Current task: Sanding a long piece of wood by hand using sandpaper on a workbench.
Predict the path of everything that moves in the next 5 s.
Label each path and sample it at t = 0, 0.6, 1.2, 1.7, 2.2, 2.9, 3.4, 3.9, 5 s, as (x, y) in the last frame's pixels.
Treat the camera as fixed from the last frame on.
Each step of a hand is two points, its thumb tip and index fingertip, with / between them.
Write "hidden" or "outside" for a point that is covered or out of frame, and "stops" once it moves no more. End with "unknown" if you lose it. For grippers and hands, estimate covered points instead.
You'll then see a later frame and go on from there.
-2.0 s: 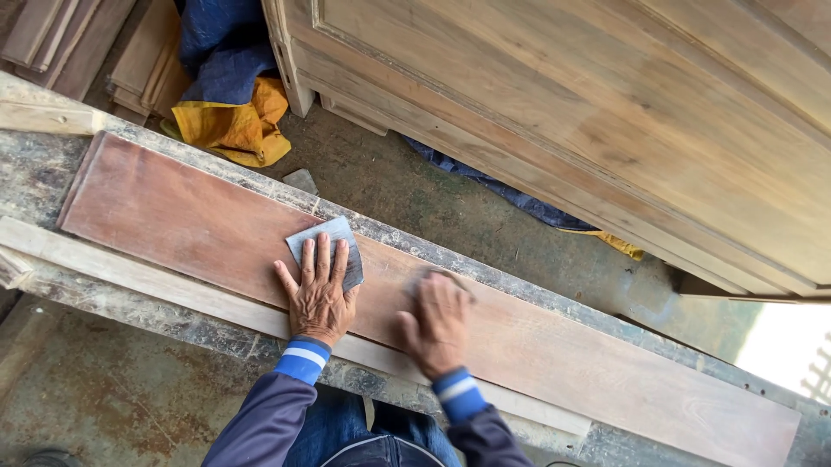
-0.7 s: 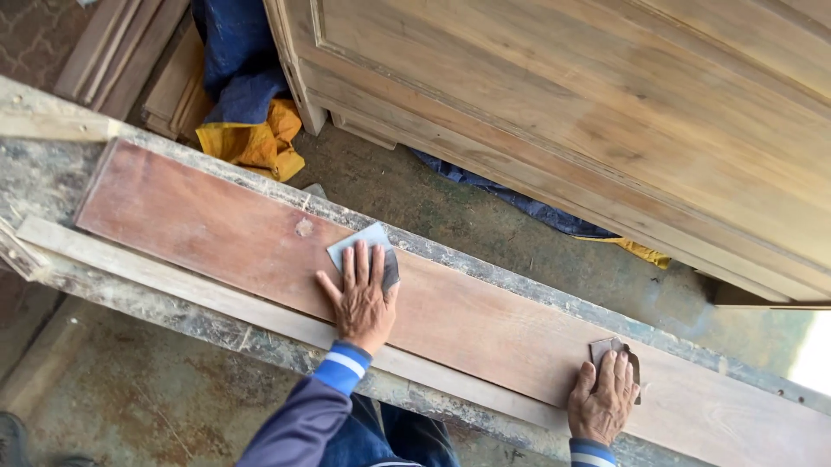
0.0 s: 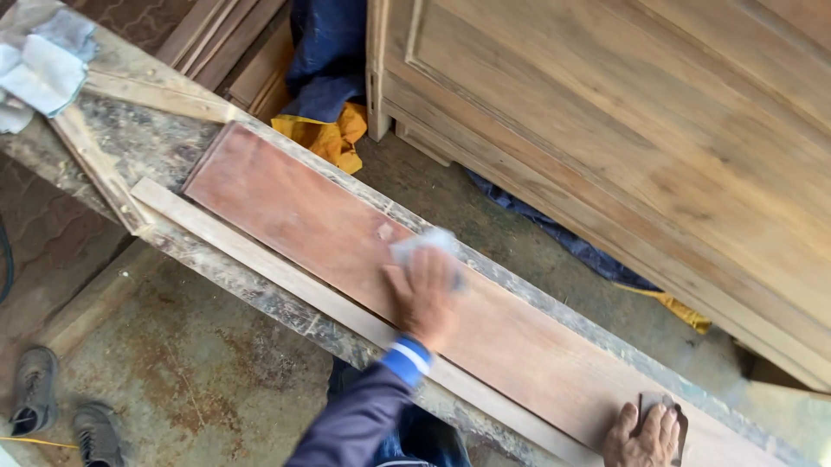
light blue-grey folded sandpaper: (427, 259) (328, 218) (334, 212) (321, 208) (317, 210) (319, 210) (325, 205) (328, 211) (322, 215)
worn brown-grey folded sandpaper: (662, 423) (433, 269) (399, 263) (416, 273) (449, 297) (373, 262) (414, 273) (492, 339) (580, 386)
left hand: (468, 300)/(455, 261) (359, 250)/(344, 208) (360, 241)/(345, 200) (343, 239)/(339, 198) (342, 241)/(337, 199) (343, 242)/(335, 198) (346, 244)/(345, 201) (351, 246)/(343, 207) (338, 253)/(335, 215)
right hand: (628, 405)/(657, 407) (407, 294)/(426, 262) (383, 289)/(396, 257) (390, 300)/(402, 267) (424, 321)/(428, 288) (363, 299)/(365, 265) (383, 299)/(402, 267) (455, 328)/(481, 319) (539, 358)/(564, 354)

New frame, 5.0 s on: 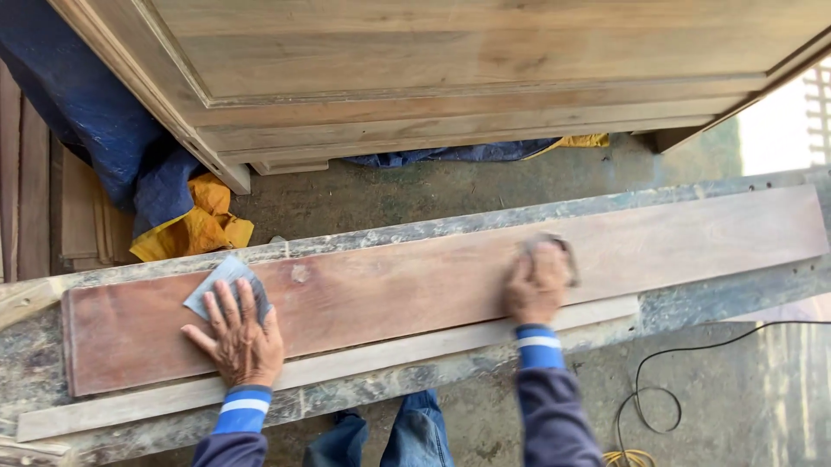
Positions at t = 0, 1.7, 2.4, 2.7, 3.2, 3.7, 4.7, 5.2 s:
light blue-grey folded sandpaper: (229, 292) (152, 331) (121, 359) (119, 361) (120, 363) (120, 363) (111, 368) (110, 352)
worn brown-grey folded sandpaper: (549, 258) hidden (90, 279) (237, 291) (163, 283) (102, 288) (130, 299) (310, 265)
left hand: (273, 312)/(242, 282) (198, 326)/(156, 316) (176, 353)/(111, 343) (174, 358)/(106, 348) (177, 359)/(107, 349) (176, 360)/(102, 356) (168, 363)/(93, 357) (165, 358)/(104, 345)

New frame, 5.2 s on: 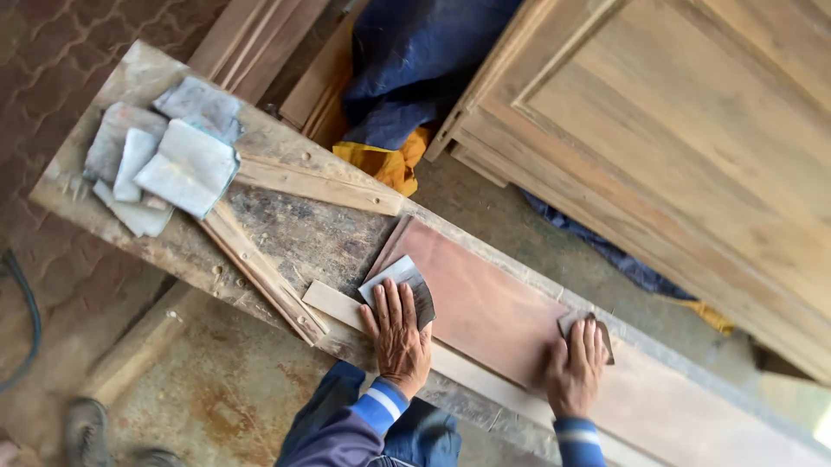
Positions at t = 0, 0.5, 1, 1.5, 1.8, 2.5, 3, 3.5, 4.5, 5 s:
light blue-grey folded sandpaper: (397, 292) (411, 274) (425, 252) (536, 312) (450, 267) (463, 255) (463, 252) (464, 257) (413, 335) hidden
worn brown-grey folded sandpaper: (586, 336) (584, 338) (633, 390) (666, 401) (666, 398) (528, 359) (536, 374) (583, 405) hidden hidden
left hand: (429, 325)/(403, 287) (450, 306)/(426, 263) (467, 285)/(469, 261) (540, 341)/(548, 302) (477, 298)/(463, 257) (466, 283)/(471, 261) (465, 280)/(466, 260) (468, 272)/(466, 260) (380, 378)/(412, 337) unknown
right hand: (550, 341)/(568, 318) (556, 350)/(575, 329) (610, 396)/(627, 380) (643, 399)/(660, 387) (627, 385)/(644, 372) (489, 359)/(524, 347) (495, 361)/(520, 353) (554, 391)/(576, 390) (395, 354)/(401, 347) (423, 416)/(438, 406)

